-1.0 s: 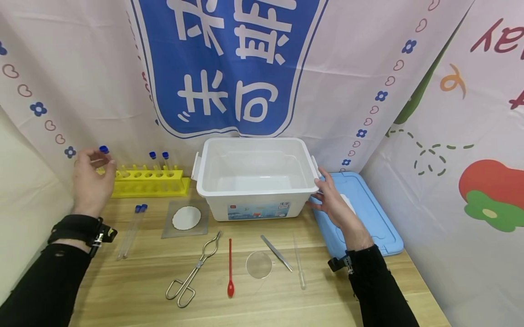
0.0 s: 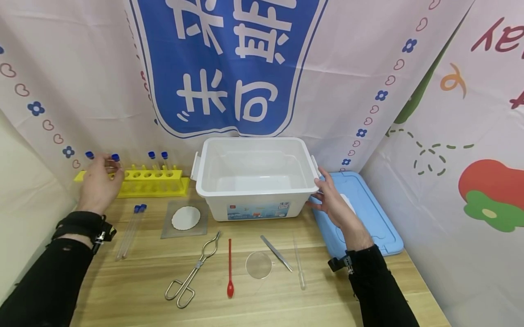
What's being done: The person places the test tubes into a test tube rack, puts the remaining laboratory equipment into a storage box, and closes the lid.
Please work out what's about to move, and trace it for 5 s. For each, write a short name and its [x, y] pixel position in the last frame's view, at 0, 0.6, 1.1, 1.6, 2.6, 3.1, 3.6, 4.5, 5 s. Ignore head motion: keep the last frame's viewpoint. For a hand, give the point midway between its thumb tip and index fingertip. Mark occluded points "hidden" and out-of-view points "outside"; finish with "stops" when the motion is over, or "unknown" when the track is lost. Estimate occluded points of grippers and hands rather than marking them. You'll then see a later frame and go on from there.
clear test tube with blue cap: [127, 233] [127, 233] [127, 233] [127, 233] [127, 233] [126, 231] [124, 230] [119, 203] [114, 190]
left hand: [110, 162] [108, 162] [103, 165] [107, 176] [131, 207] [128, 212] [126, 209] [116, 182] [104, 171]

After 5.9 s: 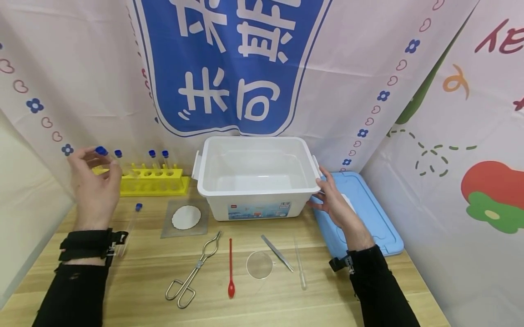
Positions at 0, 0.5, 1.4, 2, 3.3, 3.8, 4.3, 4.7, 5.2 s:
clear test tube with blue cap: [109, 170] [120, 164] [136, 168] [142, 171] [147, 170] stops
clear test tube with blue cap: [129, 231] [129, 231] [129, 231] [129, 231] [129, 231] [129, 231] [130, 231] [130, 228] [125, 218]
left hand: [98, 155] [110, 150] [126, 157] [131, 160] [139, 192] [137, 204] [135, 210] [135, 205] [133, 195]

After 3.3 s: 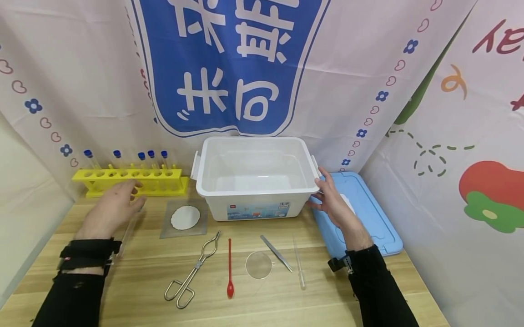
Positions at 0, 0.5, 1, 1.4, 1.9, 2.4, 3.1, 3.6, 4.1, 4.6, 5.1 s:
clear test tube with blue cap: [129, 232] [129, 232] [129, 231] [128, 228] [124, 218] [122, 202] [112, 183] [100, 171] [91, 164] [96, 164] [103, 164]
left hand: [138, 192] [136, 205] [134, 210] [134, 205] [132, 195] [124, 180] [101, 163] [86, 157] [75, 149] [79, 149] [86, 152]

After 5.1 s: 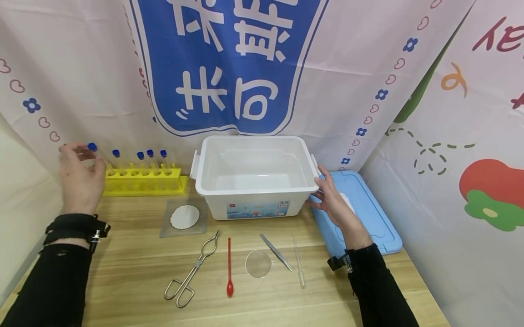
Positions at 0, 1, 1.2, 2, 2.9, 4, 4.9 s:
left hand: [85, 151] [92, 159] [92, 159] [92, 160] [161, 195] [180, 225] [176, 228]

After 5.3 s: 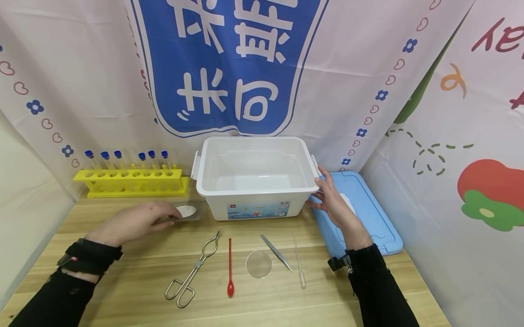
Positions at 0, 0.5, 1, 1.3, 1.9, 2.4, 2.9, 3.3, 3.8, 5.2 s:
square wire gauze with white center: [183, 212] [179, 206] [169, 205] [160, 199] [134, 177] [139, 163] [176, 166] [200, 175] [212, 189] [216, 199]
white plastic storage box: [256, 179] [256, 179] [256, 179] [252, 180] [243, 182] [235, 187] stops
left hand: [171, 223] [163, 210] [155, 200] [142, 193] [108, 173] [107, 159] [149, 164] [177, 173] [195, 183] [205, 202]
right hand: [309, 172] [309, 172] [309, 171] [306, 172] [298, 176] [292, 180] stops

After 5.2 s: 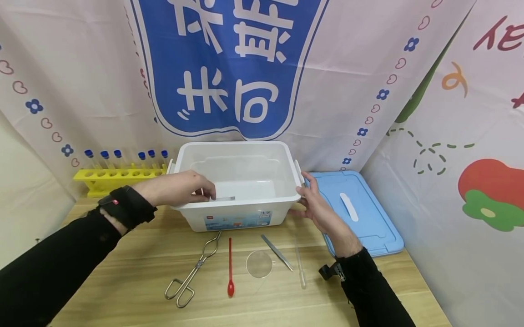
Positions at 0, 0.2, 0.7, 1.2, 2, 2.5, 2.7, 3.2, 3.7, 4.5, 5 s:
left hand: [205, 202] [205, 201] [206, 194] [193, 176] [171, 171] [167, 174] [167, 176] [162, 177] [172, 178] [182, 188] [182, 188]

